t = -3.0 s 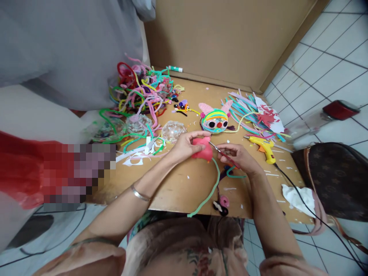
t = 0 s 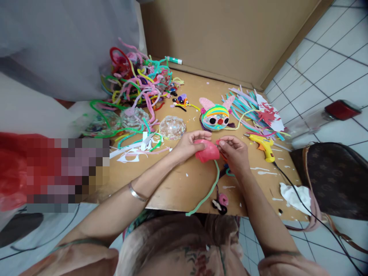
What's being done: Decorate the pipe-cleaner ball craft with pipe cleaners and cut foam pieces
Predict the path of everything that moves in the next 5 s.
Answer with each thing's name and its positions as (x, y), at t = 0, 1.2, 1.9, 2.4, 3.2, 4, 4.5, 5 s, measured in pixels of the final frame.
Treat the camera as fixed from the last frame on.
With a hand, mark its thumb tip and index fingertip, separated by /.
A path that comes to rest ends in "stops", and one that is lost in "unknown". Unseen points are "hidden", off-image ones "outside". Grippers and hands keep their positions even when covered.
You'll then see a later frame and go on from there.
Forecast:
red foam sheet: (208, 151) (200, 161) stops
left hand: (209, 147)/(211, 137) (212, 141)/(207, 144) (211, 143)/(211, 141) stops
right hand: (219, 141)/(221, 141) (216, 142)/(215, 142) (215, 141)/(215, 144) (213, 143)/(213, 142) (212, 143)/(213, 142) (213, 143)/(213, 145) (213, 142)/(214, 144) (210, 145)/(211, 140)

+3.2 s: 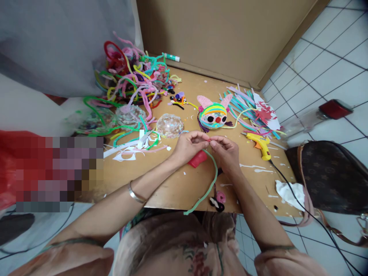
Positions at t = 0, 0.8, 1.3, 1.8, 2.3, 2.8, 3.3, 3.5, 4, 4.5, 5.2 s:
right hand: (210, 141)/(211, 140) (211, 141)/(211, 143) (211, 140)/(212, 142) (208, 143)/(209, 138) (209, 142)/(208, 140) (209, 142)/(209, 142) (209, 143)/(208, 145) (210, 141)/(210, 142) (211, 141)/(209, 142) (209, 142)/(210, 143) (209, 145)/(207, 147)

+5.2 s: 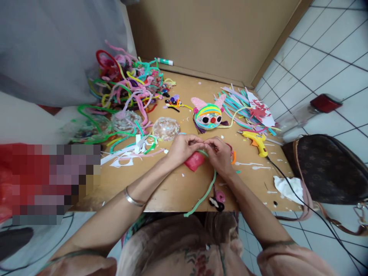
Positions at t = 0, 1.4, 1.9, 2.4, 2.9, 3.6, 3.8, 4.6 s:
red-handled scissors: hidden (215, 143) (205, 145) stops
left hand: (206, 146)/(203, 146) (196, 128)/(193, 130) (195, 128)/(194, 130) (198, 129)/(195, 132) stops
right hand: (206, 145)/(204, 147) (209, 146)/(209, 134) (199, 149)/(198, 140) stops

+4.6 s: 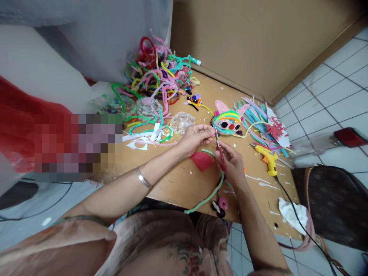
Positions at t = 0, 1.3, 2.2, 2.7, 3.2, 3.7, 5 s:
red-handled scissors: (220, 151) (221, 151) (228, 156) hidden hidden hidden (230, 157)
small red foam cutout: (215, 131) (213, 131) (215, 134) (221, 144) (222, 144) (224, 146) (220, 123)
left hand: (220, 132)/(213, 133) (213, 133)/(213, 134) (221, 134)/(214, 136) (225, 146)/(219, 145) (224, 149)/(222, 146) (225, 149)/(222, 147) (217, 124)/(218, 124)
right hand: (213, 152)/(213, 143) (214, 151)/(214, 144) (229, 153)/(225, 151) (224, 148)/(222, 145) (224, 147)/(221, 146) (223, 147)/(223, 148) (228, 126)/(232, 113)

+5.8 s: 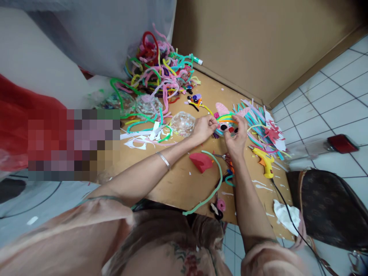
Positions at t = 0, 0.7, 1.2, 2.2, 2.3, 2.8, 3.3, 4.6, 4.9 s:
red-handled scissors: (228, 159) (228, 159) (228, 159) hidden hidden (228, 160) (229, 154) (236, 145) (234, 145)
red foam sheet: (201, 161) (201, 161) (201, 162) (220, 143) (219, 145) (208, 125) (204, 123) (215, 137) (215, 135)
left hand: (216, 126)/(216, 126) (217, 129)/(221, 127) (201, 165)/(206, 160) (222, 138)/(214, 136) (224, 144)/(217, 141) (213, 134)/(207, 130) (211, 130)/(206, 128) (220, 137)/(208, 140) (222, 141)/(215, 142)
right hand: (225, 129)/(230, 117) (229, 128)/(234, 116) (232, 137)/(231, 135) (225, 143)/(221, 142) (222, 144)/(218, 143) (230, 158)/(229, 155) (231, 157)/(226, 152) (225, 146)/(235, 142) (224, 144)/(234, 142)

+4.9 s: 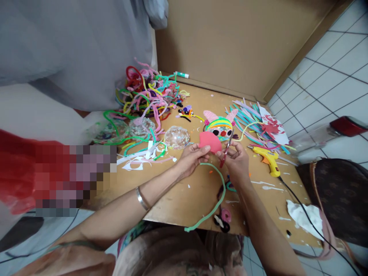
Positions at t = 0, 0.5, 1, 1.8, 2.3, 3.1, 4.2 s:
red-handled scissors: (226, 150) (216, 156) (217, 158) (218, 157) (216, 157) (217, 157) (219, 161)
red foam sheet: (210, 142) (195, 128) (201, 134) (201, 135) (202, 133) (210, 138) (214, 148)
left hand: (212, 148)/(207, 150) (203, 136)/(200, 139) (210, 144)/(207, 147) (209, 144)/(206, 146) (206, 142)/(201, 144) (211, 147)/(205, 148) (209, 157)/(205, 157)
right hand: (215, 151)/(227, 146) (207, 158)/(211, 151) (206, 160)/(206, 154) (208, 160)/(209, 157) (206, 162)/(209, 160) (208, 164)/(210, 158) (208, 170)/(219, 166)

